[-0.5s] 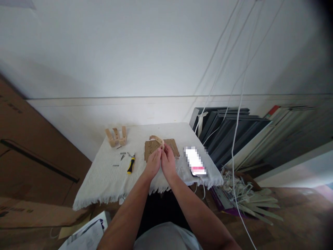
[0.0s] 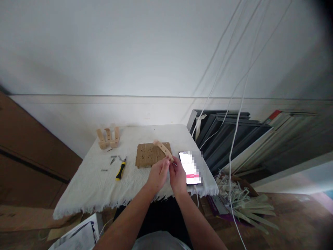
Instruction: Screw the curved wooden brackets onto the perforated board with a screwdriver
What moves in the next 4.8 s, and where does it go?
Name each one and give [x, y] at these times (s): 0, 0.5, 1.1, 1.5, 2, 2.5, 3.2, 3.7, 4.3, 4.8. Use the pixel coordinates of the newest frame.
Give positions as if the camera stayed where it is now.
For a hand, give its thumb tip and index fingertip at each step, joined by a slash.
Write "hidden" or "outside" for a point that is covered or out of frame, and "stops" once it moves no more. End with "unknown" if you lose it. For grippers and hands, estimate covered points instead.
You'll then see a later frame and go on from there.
small metal screw: hidden hidden hidden hidden hidden hidden hidden hidden [108, 160] [129, 145]
left hand: [168, 161]/[173, 161] [169, 160]/[171, 158] [159, 163]/[158, 150] [157, 159]/[158, 146] [164, 146]/[165, 146] [163, 147]/[165, 146] [117, 147]/[119, 143] [100, 160]/[106, 158] [102, 160]/[108, 159] [130, 147]/[134, 145]
right hand: [170, 163]/[171, 157] [173, 159]/[172, 154] [163, 150]/[162, 146] [163, 149]/[160, 147] [166, 146]/[164, 144] [166, 146]/[164, 144] [130, 145]/[127, 143] [107, 163]/[103, 162] [110, 160]/[109, 161] [131, 146]/[128, 145]

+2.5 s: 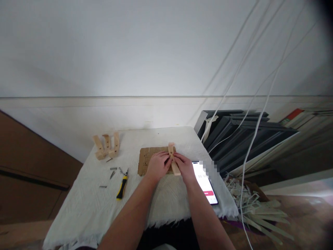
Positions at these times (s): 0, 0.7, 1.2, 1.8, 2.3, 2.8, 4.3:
small metal screw: hidden hidden hidden [107, 173] [132, 161] [174, 146] [169, 151]
left hand: [172, 159]/[173, 157] [117, 163]/[120, 157] [98, 174]/[105, 171] [100, 175]/[107, 172] [133, 163]/[137, 158] [172, 148]/[175, 147] [168, 154]/[171, 152]
right hand: [175, 157]/[172, 154] [133, 164]/[129, 160] [106, 179]/[101, 176] [110, 173]/[109, 174] [133, 163]/[130, 161] [176, 147]/[172, 146] [173, 151]/[169, 150]

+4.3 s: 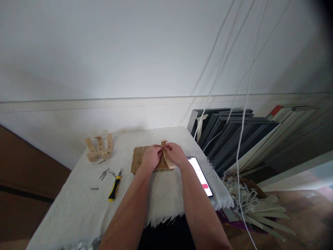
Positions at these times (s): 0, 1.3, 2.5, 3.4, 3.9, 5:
curved wooden bracket: [167, 155] [167, 156] [167, 156] [167, 156] [166, 156] [147, 162]
left hand: [161, 151]/[165, 150] [162, 151]/[166, 151] [162, 151]/[165, 151] [163, 152]/[166, 151] [162, 152]/[166, 153] [135, 138]/[134, 142]
right hand: [166, 148]/[163, 148] [166, 148]/[164, 149] [166, 149]/[164, 149] [166, 149]/[163, 150] [165, 150]/[164, 149] [165, 141]/[164, 141]

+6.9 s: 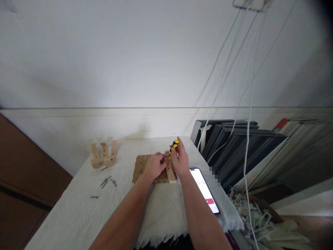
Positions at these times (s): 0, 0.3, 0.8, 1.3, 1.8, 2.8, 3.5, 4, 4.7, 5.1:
right hand: [173, 148]/[177, 138] [172, 149]/[176, 138] [170, 150]/[173, 140] [174, 149]/[171, 143] [168, 148]/[170, 146] [169, 149]/[169, 146] [169, 148]/[169, 145] stops

